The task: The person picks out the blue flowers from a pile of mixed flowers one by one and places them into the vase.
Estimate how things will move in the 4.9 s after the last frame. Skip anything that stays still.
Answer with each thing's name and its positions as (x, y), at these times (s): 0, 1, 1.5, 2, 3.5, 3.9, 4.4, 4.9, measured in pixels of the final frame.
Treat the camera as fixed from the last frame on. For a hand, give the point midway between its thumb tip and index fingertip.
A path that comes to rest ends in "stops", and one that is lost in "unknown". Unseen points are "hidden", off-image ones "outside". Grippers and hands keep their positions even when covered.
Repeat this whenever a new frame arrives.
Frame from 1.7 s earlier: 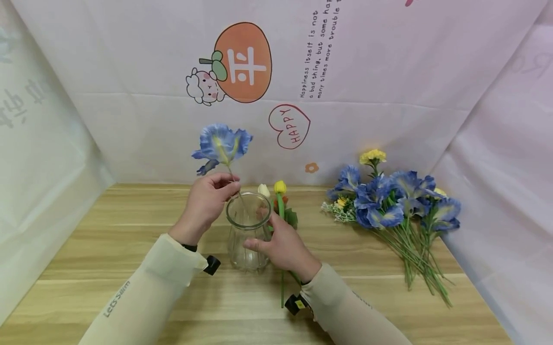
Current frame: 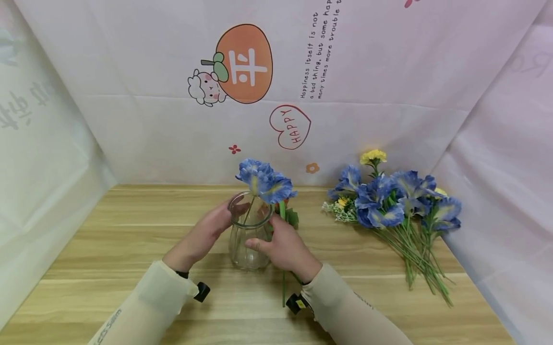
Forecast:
blue artificial iris: (376, 193) (376, 193) (376, 193) (377, 194) (385, 156) (349, 152) (291, 170) (218, 180)
left hand: (247, 202) (255, 226) (254, 226) (254, 227) (256, 225) (252, 222) (243, 217) (256, 223)
right hand: (257, 225) (375, 213) (405, 239) (405, 240) (369, 207) (336, 210) (293, 228) (265, 243)

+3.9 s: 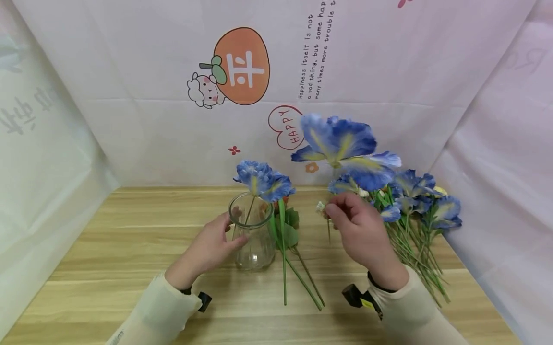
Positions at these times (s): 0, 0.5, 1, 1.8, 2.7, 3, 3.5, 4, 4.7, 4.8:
blue artificial iris: (343, 149) (286, 168) (215, 179) (164, 139) (230, 174) stops
left hand: (252, 221) (242, 215) (253, 221) (215, 173) (239, 195) (237, 199) (253, 219) (255, 224) stops
right hand: (333, 207) (290, 225) (263, 240) (276, 229) (271, 235) (270, 232) (270, 231) (294, 230) (398, 238) (403, 241)

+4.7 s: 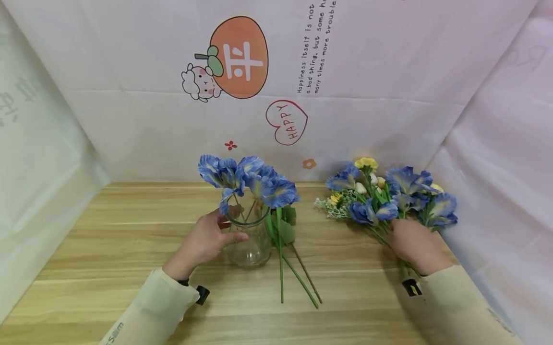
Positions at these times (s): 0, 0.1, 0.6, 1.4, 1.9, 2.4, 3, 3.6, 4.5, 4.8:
yellow carnation: (365, 164) (365, 164) (365, 164) (365, 164) (365, 164) (365, 164) (372, 171) (357, 143) (288, 183) (292, 184)
white tulip with green leaves: (373, 178) (373, 178) (373, 178) (369, 174) (373, 161) (362, 179) (362, 179) hidden hidden hidden
right hand: (395, 236) (400, 239) (405, 241) (411, 235) (407, 227) (399, 238) (395, 231) (369, 221) (298, 256) (291, 260)

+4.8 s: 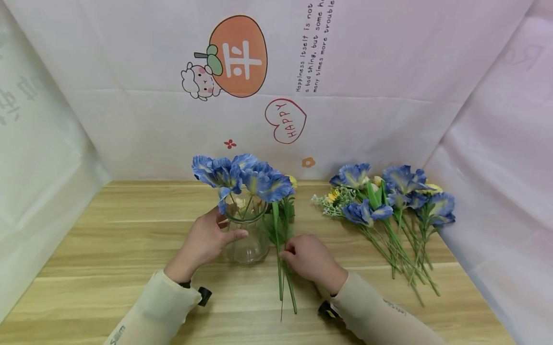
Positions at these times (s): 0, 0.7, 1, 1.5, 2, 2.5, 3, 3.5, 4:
blue artificial iris: (404, 179) (404, 179) (404, 179) (404, 179) (404, 179) (405, 179) (435, 161) (443, 132) (343, 119)
left hand: (247, 218) (247, 219) (247, 219) (247, 219) (247, 220) (247, 219) (247, 219) (247, 219) (256, 267)
right hand: (290, 258) (330, 246) (356, 230) (398, 229) (407, 240) (407, 238) (418, 230) (410, 205) (330, 216)

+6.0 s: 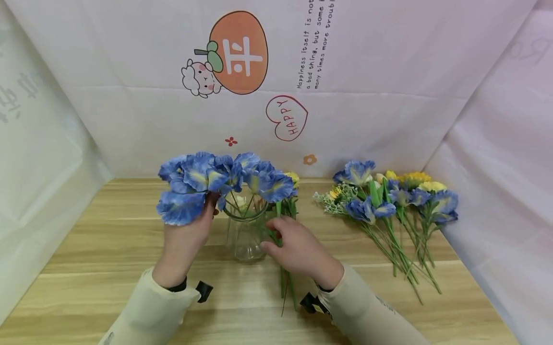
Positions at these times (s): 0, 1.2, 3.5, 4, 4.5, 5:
yellow carnation: (432, 186) (432, 186) hidden (419, 134) (348, 142) (291, 172)
left hand: (221, 194) (247, 211) (249, 214) stops

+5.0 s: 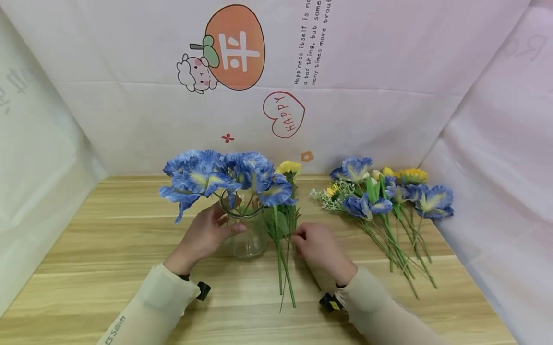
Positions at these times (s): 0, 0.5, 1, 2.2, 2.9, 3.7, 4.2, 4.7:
blue artificial iris: (434, 200) (434, 200) (434, 200) (434, 200) (434, 200) (452, 177) (462, 163) (522, 154)
yellow carnation: (289, 169) (305, 189) (297, 189) (294, 192) stops
right hand: (299, 241) (295, 255) (304, 256) (302, 262) (387, 238) unknown

